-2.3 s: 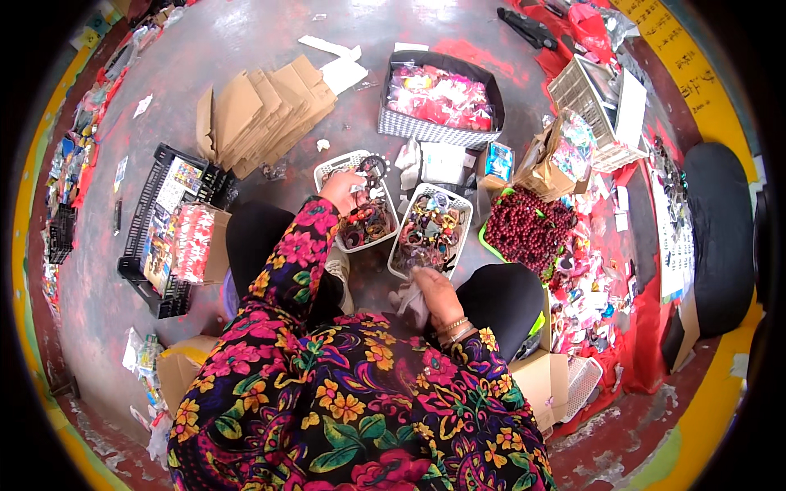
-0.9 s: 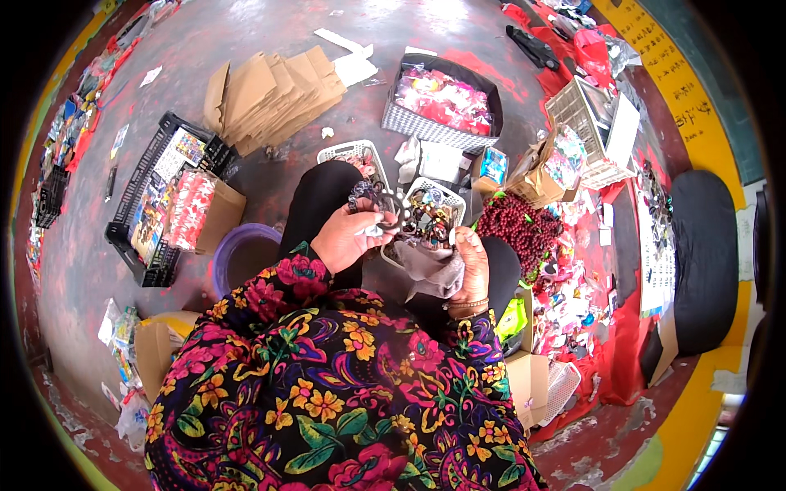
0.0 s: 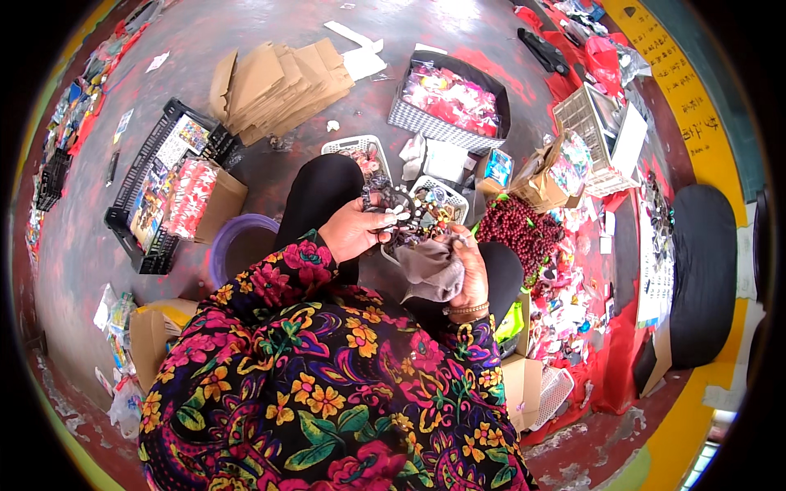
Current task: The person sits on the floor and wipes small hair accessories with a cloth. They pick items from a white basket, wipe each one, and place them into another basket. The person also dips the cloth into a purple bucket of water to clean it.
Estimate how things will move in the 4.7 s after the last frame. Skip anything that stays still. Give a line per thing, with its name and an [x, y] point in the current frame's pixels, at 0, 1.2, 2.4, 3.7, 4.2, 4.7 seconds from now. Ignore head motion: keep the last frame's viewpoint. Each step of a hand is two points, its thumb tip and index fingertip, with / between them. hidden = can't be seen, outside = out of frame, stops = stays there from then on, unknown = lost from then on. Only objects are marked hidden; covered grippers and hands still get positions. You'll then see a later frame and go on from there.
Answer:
gray-mauve wiping cloth: [429, 268] [430, 290] [430, 287] [439, 273] [490, 270] [469, 265]
bunch of dark decorated hair ties: [388, 207] [409, 265] [411, 250] [400, 237] [392, 231] [393, 230]
black-and-white checkered scrunchie: [375, 188] hidden [401, 224] [390, 215] [379, 206] [383, 208]
left hand: [388, 215]/[392, 202] [416, 260]/[423, 251] [413, 249]/[419, 245] [408, 235]/[410, 237] [400, 227]/[402, 226] [403, 229]/[405, 228]
right hand: [457, 243]/[455, 228] [427, 254]/[428, 247] [448, 249]/[441, 247] [469, 235]/[455, 228] [466, 256]/[473, 247] [485, 277]/[473, 258]

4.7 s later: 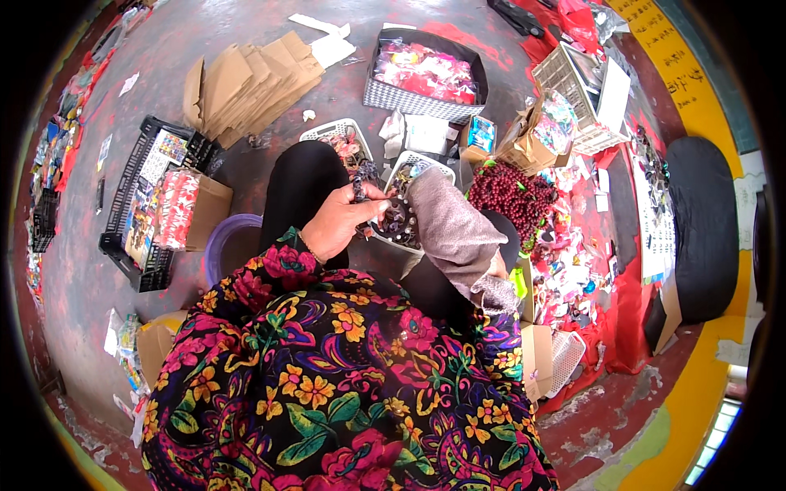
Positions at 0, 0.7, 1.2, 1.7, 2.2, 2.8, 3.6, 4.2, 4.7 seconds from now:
gray-mauve wiping cloth: [454, 233] [439, 208] [428, 222] [416, 227] [426, 232] [422, 219] [417, 240] [430, 249] [444, 233]
bunch of dark decorated hair ties: [372, 206] [382, 201] [391, 228] [384, 235] [390, 227] [387, 237] [388, 243] [391, 243] [387, 232]
black-and-white checkered scrunchie: [359, 185] [372, 193] [387, 208] hidden hidden hidden hidden hidden hidden
left hand: [382, 204]/[384, 203] [393, 202]/[392, 202] [401, 225]/[402, 230] [392, 222]/[395, 230] [399, 226]/[402, 227] [397, 240]/[404, 236] [397, 237]/[395, 242] [396, 253]/[399, 251] [396, 242]/[394, 247]
right hand: [472, 244]/[459, 225] [416, 193]/[418, 183] [401, 212]/[402, 205] [396, 228]/[401, 227] [406, 224]/[405, 223] [407, 226]/[407, 220] [395, 240]/[399, 242] [406, 241]/[409, 238] [420, 234]/[421, 218]

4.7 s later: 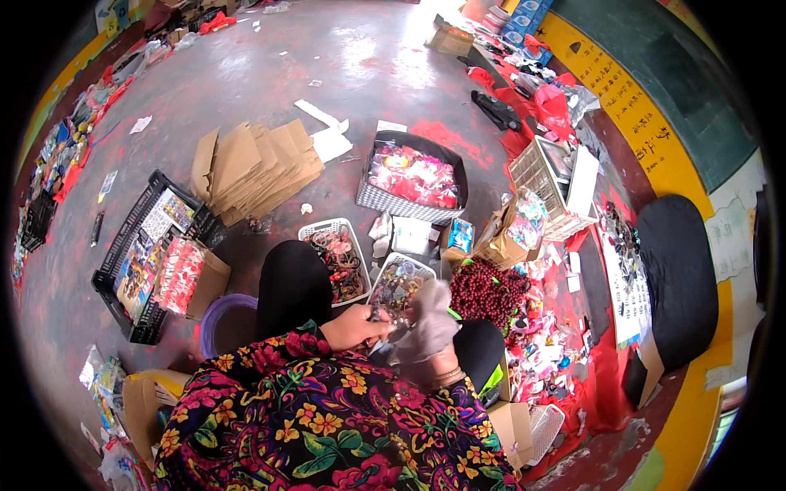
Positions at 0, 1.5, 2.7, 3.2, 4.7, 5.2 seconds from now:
gray-mauve wiping cloth: [429, 324] [416, 325] [439, 313] [429, 310] [419, 316] [420, 321]
bunch of dark decorated hair ties: [382, 323] [381, 318] [396, 303] [394, 316] [388, 322] [389, 313]
left hand: [389, 331]/[387, 335] [382, 317]/[384, 324] [392, 302]/[397, 311] [399, 318]/[404, 318] [396, 307]/[396, 311] [394, 305]/[391, 303]
right hand: [408, 325]/[409, 312] [405, 321]/[402, 310] [417, 316]/[428, 287] [407, 302]/[408, 297] [416, 306]/[410, 297] [424, 302]/[413, 291]

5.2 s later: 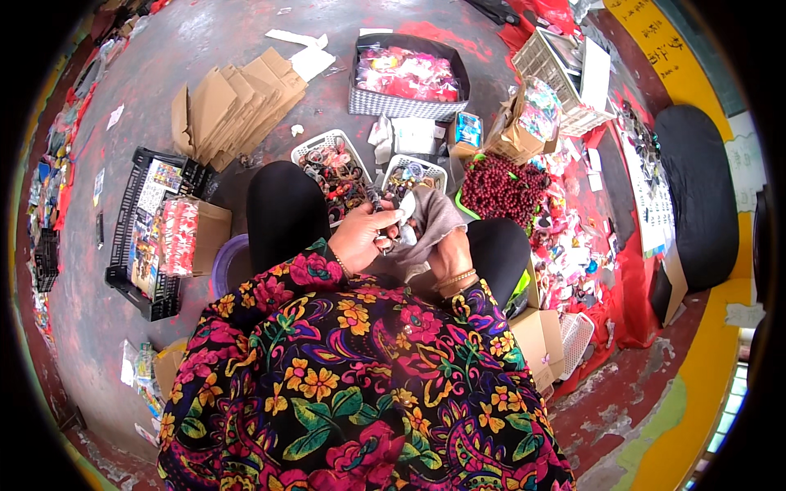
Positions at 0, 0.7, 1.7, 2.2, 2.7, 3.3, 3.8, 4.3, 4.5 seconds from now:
gray-mauve wiping cloth: [431, 226] [431, 227] [440, 227] [436, 233] [418, 241] [424, 241] [432, 229] [438, 231] [446, 237]
bunch of dark decorated hair ties: [393, 221] [393, 217] [405, 240] [382, 212] [389, 214] [390, 220] [393, 215] [397, 233] [384, 241]
black-and-white checkered scrunchie: hidden hidden hidden hidden hidden hidden [386, 197] [395, 225] hidden
left hand: [397, 212]/[394, 210] [394, 212]/[396, 209] [411, 250]/[405, 248] [387, 206]/[377, 210] [398, 215]/[393, 215] [394, 220]/[396, 214] [407, 222]/[406, 225] [406, 253]/[404, 254] [388, 244]/[387, 245]
right hand: [433, 203]/[418, 193] [435, 204]/[419, 194] [449, 211]/[437, 209] [414, 248]/[423, 220] [419, 221]/[410, 216] [435, 215]/[425, 209] [416, 211]/[409, 211] [446, 219]/[439, 213] [486, 213]/[478, 203]

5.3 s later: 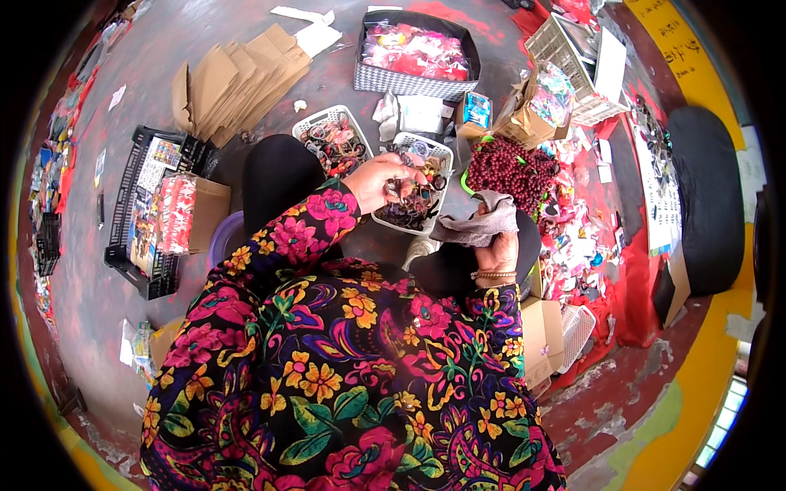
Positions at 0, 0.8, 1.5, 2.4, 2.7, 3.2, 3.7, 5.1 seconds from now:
gray-mauve wiping cloth: [478, 222] [456, 200] [460, 219] [473, 213] [446, 160] [442, 178] [457, 198] [438, 189]
bunch of dark decorated hair ties: [409, 179] [371, 211] [349, 189] [338, 187] [354, 206] [368, 195] [353, 215] [369, 189]
black-and-white checkered scrunchie: hidden hidden [384, 145] [373, 139] [408, 181] [410, 152] [462, 183] hidden
left hand: [409, 169]/[423, 165] [377, 176]/[380, 214] [350, 144]/[352, 187] [338, 148]/[348, 192] [371, 169]/[372, 215] [389, 153]/[399, 163] [365, 184]/[378, 194] [382, 182]/[386, 175]
right hand: [504, 209]/[494, 199] [469, 189]/[451, 170] [480, 186]/[487, 181] [455, 188]/[437, 168] [439, 165]/[412, 131] [434, 174]/[435, 155] [483, 171]/[470, 165] [451, 170]/[447, 160]

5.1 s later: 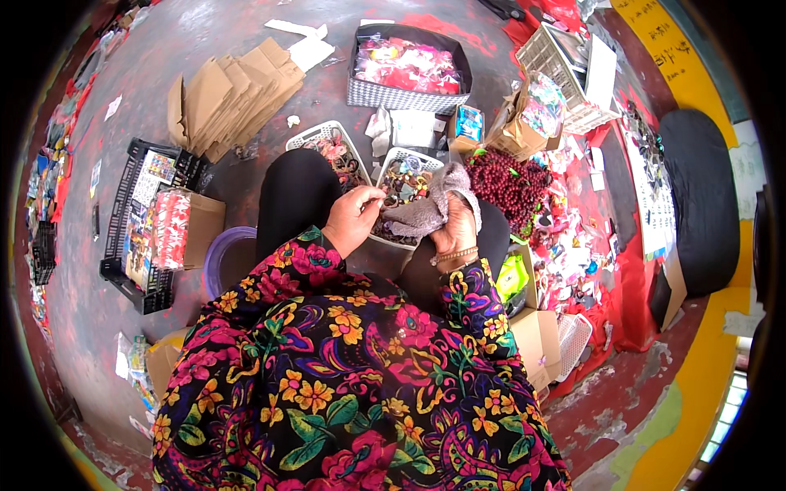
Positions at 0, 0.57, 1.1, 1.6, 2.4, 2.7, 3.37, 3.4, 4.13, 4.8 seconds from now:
gray-mauve wiping cloth: [434, 205] [435, 195] [437, 209] [439, 189] [430, 202] [472, 193] [470, 203] [468, 203] [435, 204] [438, 207]
bunch of dark decorated hair ties: [366, 206] [368, 208] [369, 209] [369, 209] [363, 194] [361, 188] [392, 182] [393, 182] [414, 195] [402, 190]
black-and-white checkered scrunchie: hidden [433, 198] hidden hidden [418, 196] [389, 184] [411, 166] [411, 166] hidden hidden
left hand: [379, 199]/[382, 193] [379, 206]/[384, 200] [377, 207]/[384, 202] [378, 207]/[384, 203] [409, 200]/[410, 183] [378, 189]/[374, 185] [387, 166]/[393, 170] [387, 167]/[393, 168] [420, 207]/[430, 190] [392, 184]/[398, 178]
right hand: [446, 187]/[442, 177] [442, 193]/[442, 174] [470, 192]/[448, 177] [445, 195]/[447, 173] [458, 187]/[425, 174] [508, 192]/[487, 173] [511, 198]/[490, 179] [509, 198]/[487, 180] [429, 204]/[426, 188] [466, 188]/[445, 181]

